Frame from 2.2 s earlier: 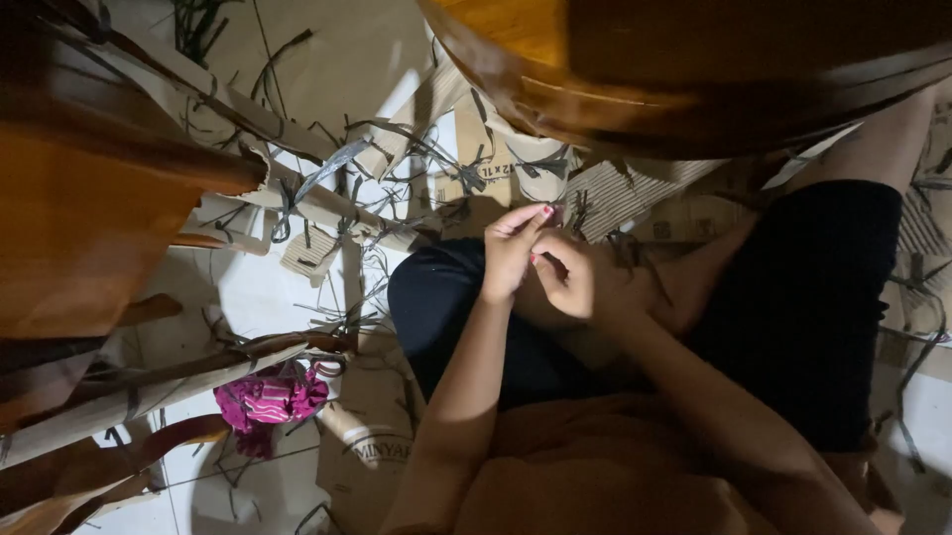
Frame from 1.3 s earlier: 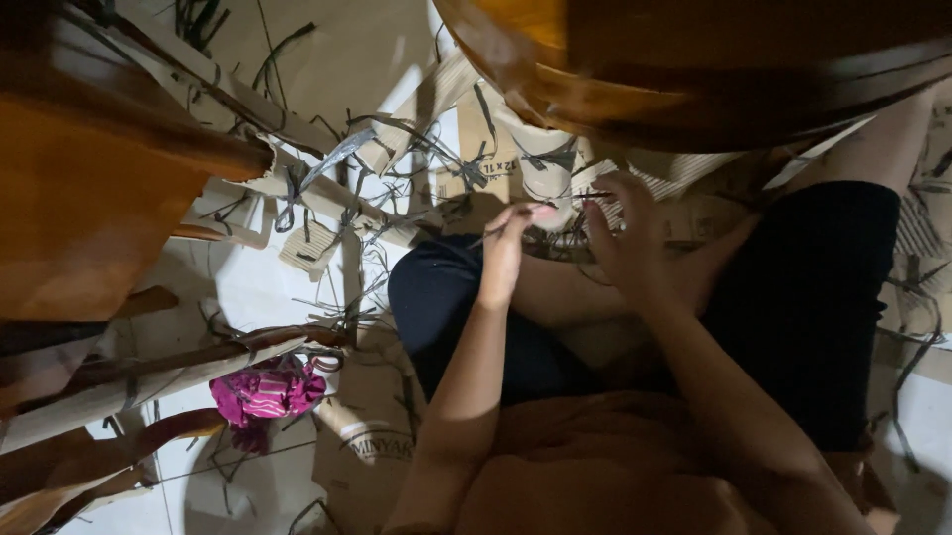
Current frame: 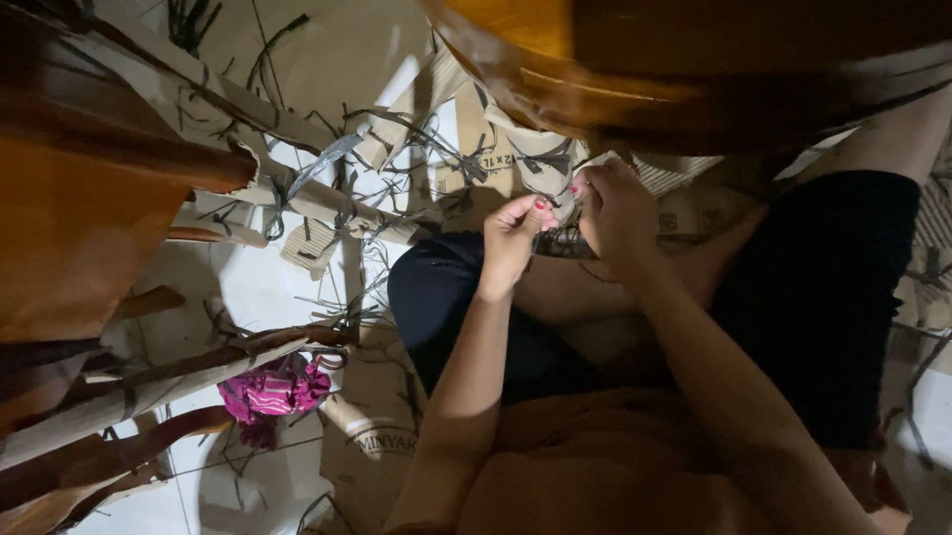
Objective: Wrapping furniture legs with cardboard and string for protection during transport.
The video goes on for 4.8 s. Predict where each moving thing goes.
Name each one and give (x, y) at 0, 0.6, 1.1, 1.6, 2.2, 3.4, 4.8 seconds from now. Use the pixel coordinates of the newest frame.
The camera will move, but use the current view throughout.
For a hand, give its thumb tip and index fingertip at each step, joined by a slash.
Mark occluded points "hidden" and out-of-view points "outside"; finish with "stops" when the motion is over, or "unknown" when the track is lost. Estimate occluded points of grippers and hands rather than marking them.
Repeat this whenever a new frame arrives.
dark plastic tying string: (559, 199) (560, 216) (560, 218) (561, 219) (555, 221) (557, 215) (557, 210)
right hand: (579, 184)/(581, 181) (555, 228)/(564, 227) (557, 237)/(563, 230) (567, 219)/(577, 218) (559, 221)/(560, 208) (561, 204)/(568, 198) (567, 210)/(562, 202)

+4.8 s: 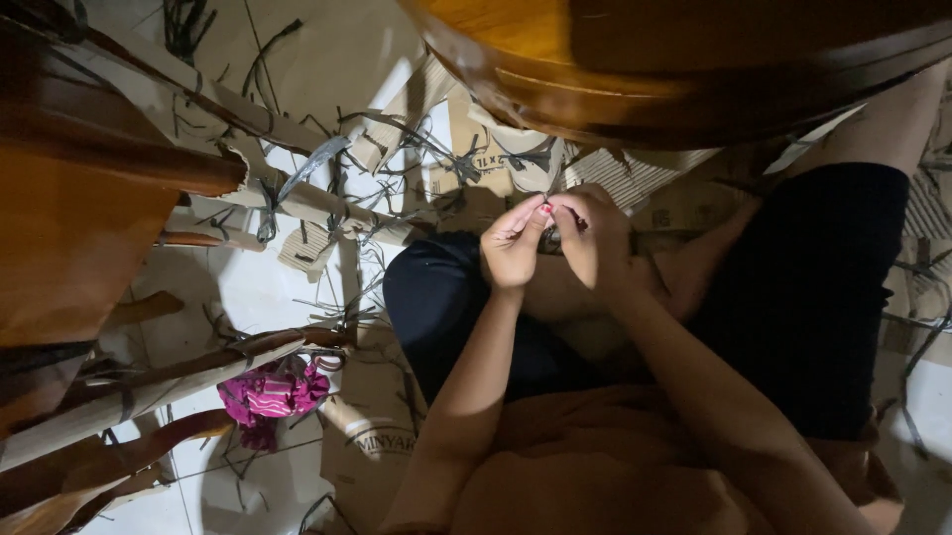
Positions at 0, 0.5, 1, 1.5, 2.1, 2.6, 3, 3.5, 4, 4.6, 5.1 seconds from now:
dark plastic tying string: (547, 207) (550, 205) (547, 208) (547, 204) (548, 204) (542, 202) (540, 194) (540, 189) (538, 196) (546, 205) (547, 207)
left hand: (542, 210)/(538, 197) (547, 208)/(540, 198) (547, 205)/(537, 200) (535, 206)/(530, 208) (533, 209)/(519, 213) (522, 207)/(508, 205) (505, 200)/(494, 204) (503, 202)/(503, 194) (501, 194)/(515, 202) (537, 199)/(538, 191) (539, 201)/(531, 192)
right hand: (557, 206)/(552, 199) (554, 209)/(550, 202) (551, 214)/(551, 201) (557, 200)/(555, 200) (565, 205)/(562, 200) (563, 205)/(560, 198) (583, 190)/(581, 186) (597, 194)/(583, 191) (562, 203)/(557, 200) (551, 208)/(551, 198) (554, 216)/(562, 214)

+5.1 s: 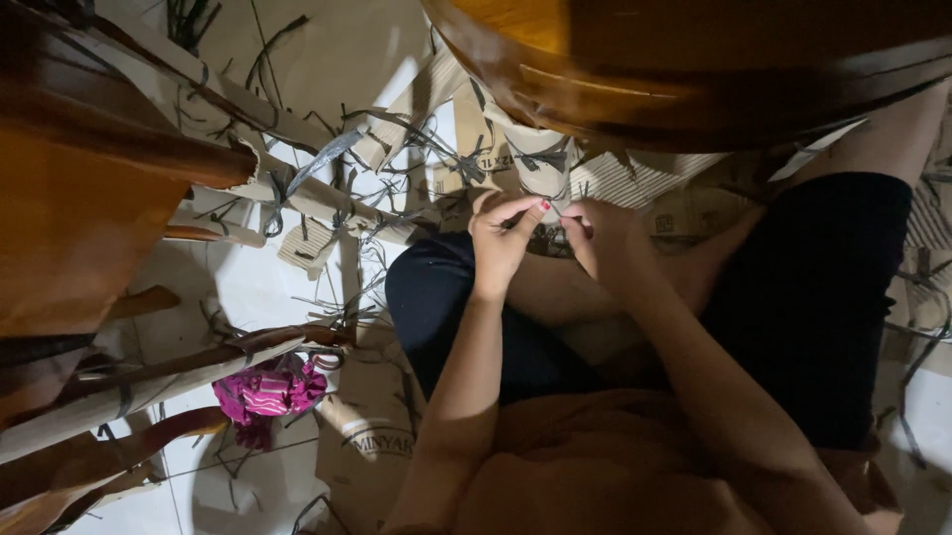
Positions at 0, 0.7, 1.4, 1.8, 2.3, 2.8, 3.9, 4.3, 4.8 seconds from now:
dark plastic tying string: (553, 211) (549, 220) (549, 211) (543, 212) (545, 210) (546, 207) (541, 207) (544, 204) (578, 213)
left hand: (546, 205)/(539, 196) (547, 202)/(540, 193) (542, 202)/(539, 194) (543, 207)/(535, 196) (544, 208)/(539, 197) (538, 207)/(537, 196) (537, 206)/(538, 201) (511, 202)/(520, 210) (549, 216)/(542, 216)
right hand: (561, 221)/(568, 219) (551, 230)/(556, 226) (554, 217)/(555, 210) (556, 202)/(547, 198) (552, 199)/(549, 196) (549, 201)/(547, 204) (545, 212)/(543, 204) (559, 197)/(563, 209) (639, 194)/(646, 180)

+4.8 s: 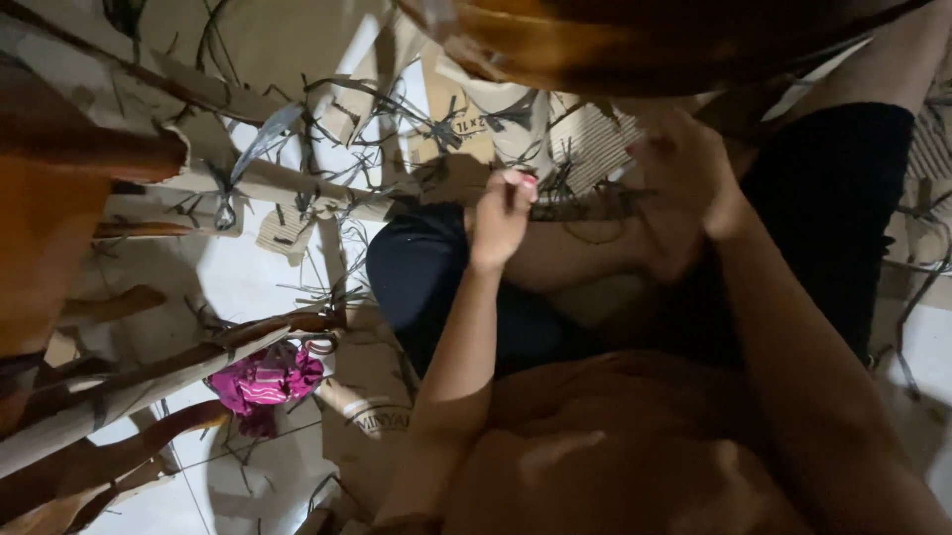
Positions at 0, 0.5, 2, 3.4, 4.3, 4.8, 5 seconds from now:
dark plastic tying string: (558, 172) (588, 218) (547, 180) (525, 155) (544, 196) (545, 191) (550, 187)
left hand: (528, 179)/(522, 179) (573, 221)/(576, 213) (513, 182)/(512, 194) (488, 155)/(490, 171) (549, 202)/(544, 200) (534, 194)/(544, 191) (527, 189)/(539, 183)
right hand: (620, 147)/(627, 130) (625, 241)/(605, 225) (620, 152)/(617, 154) (547, 119)/(560, 130) (551, 203)/(555, 199) (548, 201)/(541, 198) (612, 184)/(612, 186)

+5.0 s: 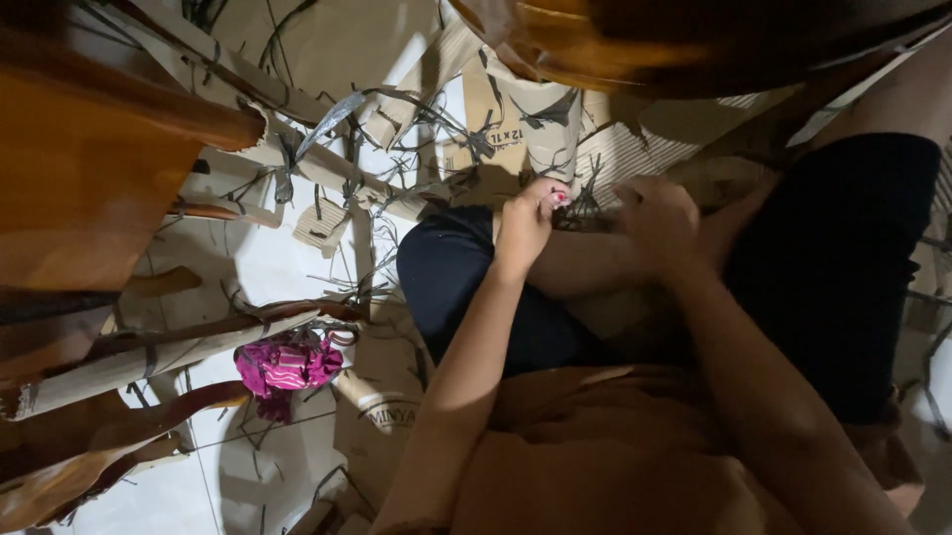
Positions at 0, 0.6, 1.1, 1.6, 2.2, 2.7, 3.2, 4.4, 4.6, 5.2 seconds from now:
dark plastic tying string: (577, 199) (557, 195) (556, 197) (562, 211) (558, 189) (581, 192) (575, 199) (558, 191) stops
left hand: (555, 199)/(567, 193) (554, 197)/(554, 190) (549, 191)/(551, 189) (561, 210)/(558, 204) (530, 204)/(536, 201) (559, 201)/(567, 202) (570, 196)/(578, 203) (548, 186)/(548, 187) (545, 184)/(538, 187) (559, 196)/(539, 185)
right hand: (636, 201)/(636, 204) (558, 202)/(556, 199) (559, 210)/(551, 206) (568, 209)/(564, 205) (592, 162)/(589, 168) (588, 177)/(595, 183) (577, 206)/(579, 198) (576, 189)/(569, 196) stops

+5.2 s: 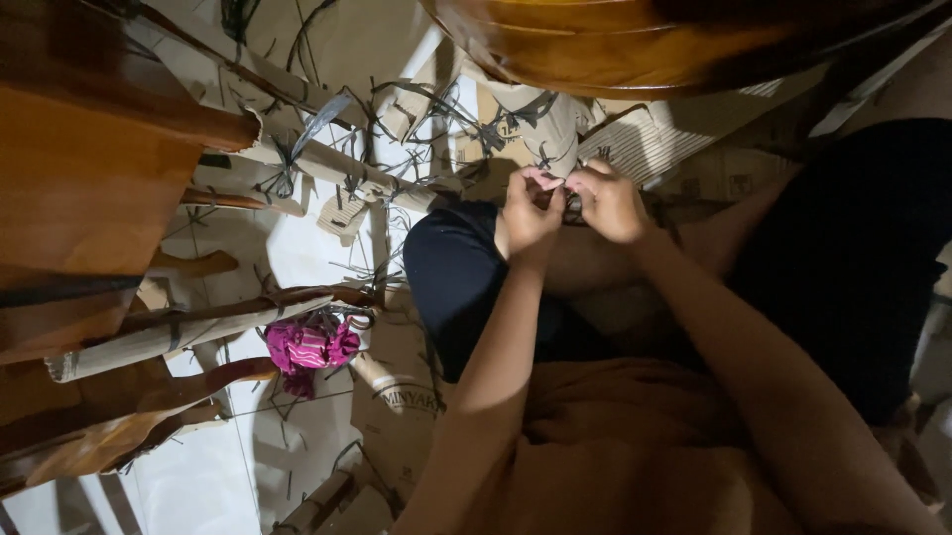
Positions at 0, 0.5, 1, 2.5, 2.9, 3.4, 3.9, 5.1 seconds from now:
round wooden table with cardboard-wrapped legs: (640, 40) (640, 40) (640, 40) (640, 40) (640, 40) (640, 40) (541, 6) (498, 18)
dark plastic tying string: (561, 181) (562, 184) (563, 184) (595, 192) (590, 191) (579, 184) (579, 184) hidden
left hand: (563, 185)/(542, 174) (563, 191)/(534, 173) (568, 193)/(539, 178) (555, 197)/(531, 174) (558, 211)/(523, 181) (555, 203)/(529, 171) (564, 172)/(521, 143) (503, 154)/(461, 143)
right hand: (579, 182)/(570, 190) (575, 188)/(572, 182) (573, 191)/(569, 186) (669, 162)/(671, 161) (679, 182)/(690, 176) (806, 131)/(810, 134) (811, 109)/(870, 54) (732, 142)/(777, 101)

